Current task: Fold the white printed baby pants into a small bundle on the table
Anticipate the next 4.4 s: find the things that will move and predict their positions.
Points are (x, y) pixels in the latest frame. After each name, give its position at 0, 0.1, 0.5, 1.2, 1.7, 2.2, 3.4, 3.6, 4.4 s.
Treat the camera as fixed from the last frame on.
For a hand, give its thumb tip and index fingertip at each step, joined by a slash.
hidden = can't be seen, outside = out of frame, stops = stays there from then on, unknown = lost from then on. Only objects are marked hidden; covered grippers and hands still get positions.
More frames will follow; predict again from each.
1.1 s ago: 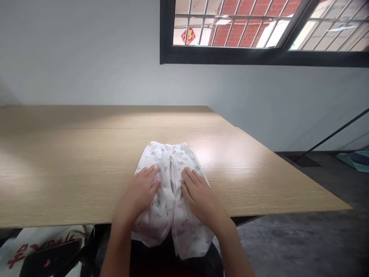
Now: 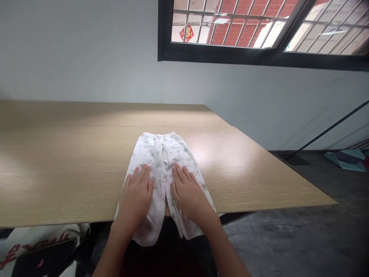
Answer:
left hand: (150, 180)/(149, 167) (150, 177)/(150, 165) (186, 197)/(187, 182) (196, 230)/(206, 224) (153, 203)/(156, 191) (190, 194)/(194, 187) (180, 146)/(180, 142) (184, 150)/(184, 144) (173, 143)/(178, 136)
right hand: (173, 181)/(173, 167) (172, 177)/(172, 164) (193, 178)/(191, 167) (192, 180)/(186, 168) (176, 188)/(172, 173) (196, 200)/(185, 194) (201, 177)/(193, 172) (181, 142)/(174, 138) (171, 142)/(165, 137)

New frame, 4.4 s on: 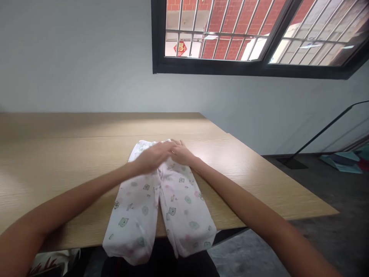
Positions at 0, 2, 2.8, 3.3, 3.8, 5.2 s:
white printed baby pants: (160, 194) (157, 178) (150, 192) (146, 196) hidden (153, 199)
left hand: (168, 154)/(173, 147) (177, 201)/(186, 202) (169, 196)/(162, 178) (107, 231)/(139, 213) unknown
right hand: (166, 152)/(160, 147) (162, 133)/(167, 133) (143, 154)/(139, 148) (175, 245)/(144, 203) unknown

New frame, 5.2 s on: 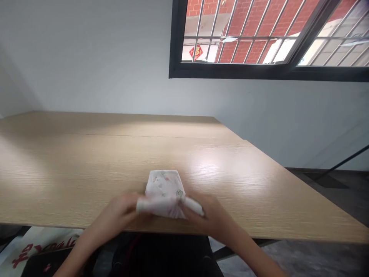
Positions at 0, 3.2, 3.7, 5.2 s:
white printed baby pants: (166, 196) (200, 208) (167, 179) (164, 182)
right hand: (181, 205)/(184, 209) (234, 159)/(240, 167) (179, 137)/(180, 136) unknown

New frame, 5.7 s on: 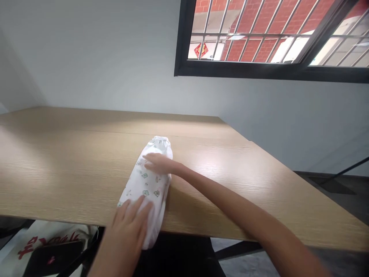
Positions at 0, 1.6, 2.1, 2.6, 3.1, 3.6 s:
white printed baby pants: (147, 187) (172, 216) (163, 191) (171, 217) (173, 189) (174, 189)
left hand: (139, 225)/(149, 211) (159, 210)/(150, 219) (172, 166)/(177, 161) (144, 261)/(168, 216) (163, 178)/(153, 162) (166, 175)/(162, 164)
right hand: (146, 166)/(143, 159) (183, 208)/(185, 207) (172, 217)/(157, 199) (196, 235)/(177, 219) (185, 187)/(185, 169) (198, 213)/(190, 195)

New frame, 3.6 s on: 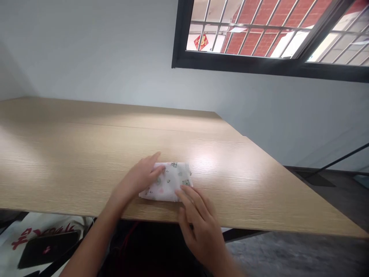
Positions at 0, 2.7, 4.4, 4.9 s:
white printed baby pants: (167, 182) (206, 196) (168, 177) (167, 178)
left hand: (160, 168)/(157, 158) (152, 128)/(161, 122) unknown

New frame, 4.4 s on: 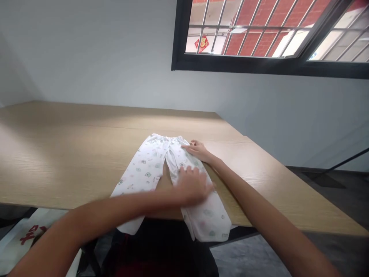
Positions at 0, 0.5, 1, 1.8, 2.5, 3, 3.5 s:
white printed baby pants: (168, 175) (167, 176) (138, 179) (162, 180) (159, 192) (157, 170) (155, 191)
right hand: (187, 147)/(182, 146) (190, 139)/(186, 141) unknown

